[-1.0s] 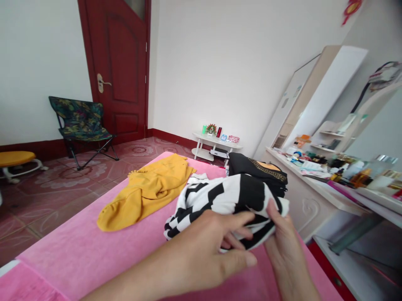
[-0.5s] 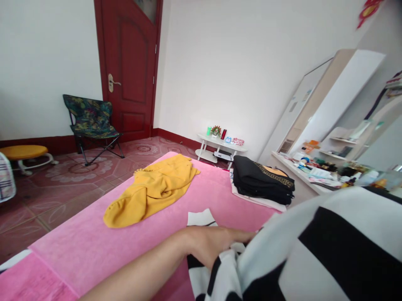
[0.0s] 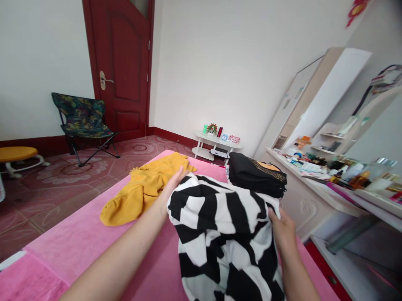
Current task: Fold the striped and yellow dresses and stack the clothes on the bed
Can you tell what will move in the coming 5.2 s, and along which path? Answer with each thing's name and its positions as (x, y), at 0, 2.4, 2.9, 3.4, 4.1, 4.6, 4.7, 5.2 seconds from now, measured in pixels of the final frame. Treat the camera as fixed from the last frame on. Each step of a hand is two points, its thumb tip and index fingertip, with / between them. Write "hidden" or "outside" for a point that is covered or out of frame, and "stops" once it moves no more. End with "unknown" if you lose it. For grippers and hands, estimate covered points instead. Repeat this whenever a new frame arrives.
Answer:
black and white striped dress: (225, 234) (215, 218) (221, 228) (216, 227) (226, 236) (216, 225) (224, 237) (215, 255)
left hand: (188, 169)/(202, 177) (186, 202)/(196, 196) (179, 257)/(200, 250) (174, 267)/(188, 255) (183, 274)/(195, 255) (182, 239)/(191, 238) (171, 252)/(182, 249) outside/(210, 296)
right hand: (271, 207)/(270, 203) (258, 292)/(244, 250) (299, 216)/(294, 209) outside (381, 295)/(367, 284) outside unknown

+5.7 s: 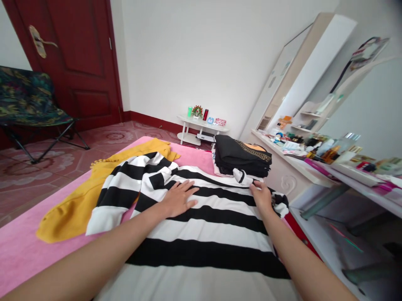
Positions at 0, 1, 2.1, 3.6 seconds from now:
black and white striped dress: (204, 222) (195, 218) (198, 251) (192, 216)
left hand: (197, 200)/(198, 188) (174, 164)/(178, 163) (155, 209)/(161, 197) (190, 172)/(189, 168)
right hand: (250, 185)/(252, 182) (230, 175)/(231, 172) (253, 210)/(248, 201) (205, 180)/(205, 175)

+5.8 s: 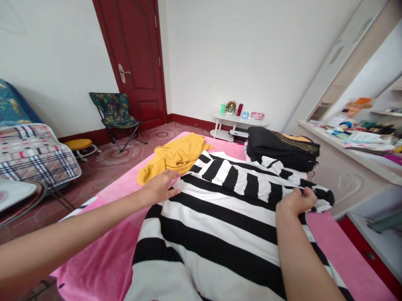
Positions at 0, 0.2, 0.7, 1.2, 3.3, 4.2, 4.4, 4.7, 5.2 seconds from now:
black and white striped dress: (226, 226) (217, 225) (217, 219) (243, 216) (249, 215) (240, 246) (241, 242) (242, 229) (248, 217)
left hand: (179, 190)/(180, 177) (158, 201)/(153, 204) (168, 225)/(169, 225) (233, 254)/(224, 247) (222, 191)/(230, 184) (230, 192)/(227, 186) (226, 189)/(227, 191) (223, 187)/(228, 192) (224, 187)/(231, 189)
right hand: (301, 185)/(309, 179) (259, 174)/(259, 167) (235, 173)/(227, 168) (263, 164)/(255, 156) (261, 177)/(259, 177) (227, 224)/(243, 234) (230, 223)/(245, 236) (252, 202)/(257, 211) (252, 178)/(255, 177)

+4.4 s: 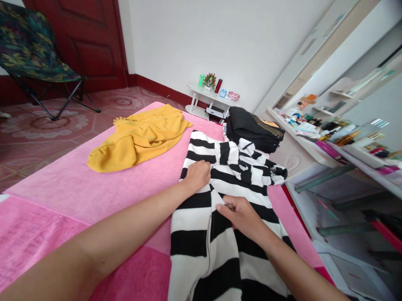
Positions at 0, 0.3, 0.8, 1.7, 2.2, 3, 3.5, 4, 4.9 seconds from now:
black and white striped dress: (223, 222) (222, 207) (226, 196) (223, 205) (222, 199) (219, 194) (217, 191) (220, 196) (225, 198)
left hand: (208, 171)/(209, 173) (206, 169)/(209, 174) (206, 169)/(213, 171) (194, 149)/(197, 145) (196, 144)/(195, 142) (203, 141)/(205, 134) (205, 140)/(209, 136) (209, 160)/(206, 149) (214, 177)/(216, 166)
right hand: (215, 207)/(228, 217) (234, 184)/(236, 192) (231, 160)/(234, 159) (228, 173)/(228, 158) (237, 183)/(238, 180) (222, 168)/(221, 162) (225, 157)/(225, 150) (216, 166)/(221, 156) (317, 172)/(301, 168)

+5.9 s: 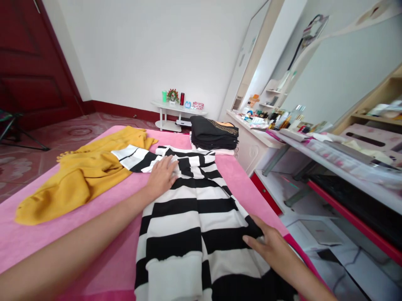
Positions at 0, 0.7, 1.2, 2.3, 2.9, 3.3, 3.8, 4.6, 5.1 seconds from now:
black and white striped dress: (192, 219) (190, 205) (179, 203) (180, 204) (176, 207) (176, 204) (172, 205) (178, 196) (185, 206)
left hand: (176, 176)/(179, 163) (190, 130)/(187, 130) (148, 144)/(145, 147) (182, 178)/(184, 180) (120, 170)/(118, 171) (131, 176)/(125, 181) (94, 140)/(96, 140) (218, 260)/(230, 265) (195, 185)/(194, 173)
right hand: (246, 235)/(241, 212) (228, 219)/(221, 199) (195, 237)/(192, 241) (188, 157)/(190, 148) (183, 164)/(185, 159) (184, 164)/(185, 159) (184, 164)/(185, 160) (193, 159)/(195, 154) (189, 161)/(186, 154)

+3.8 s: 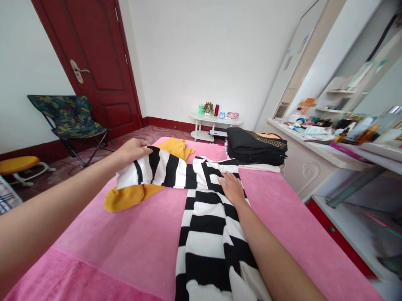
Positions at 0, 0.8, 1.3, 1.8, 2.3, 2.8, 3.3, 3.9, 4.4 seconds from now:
black and white striped dress: (209, 222) (217, 214) (222, 226) (222, 243) (224, 255) (219, 240) (223, 204) (218, 201) (218, 202)
left hand: (152, 151)/(153, 151) outside (234, 204)/(233, 191) (234, 205)/(227, 188) (207, 246)/(219, 227) (183, 299)/(219, 292) (200, 195)/(202, 199) (199, 175)/(194, 178) (221, 186)/(221, 176)
right hand: (221, 179)/(222, 173) (232, 174)/(233, 168) (227, 176)/(223, 168) (228, 174)/(227, 168) (250, 234)/(243, 211) outside/(244, 280) (249, 190)/(242, 184) (240, 184)/(239, 186) (229, 178)/(230, 168)

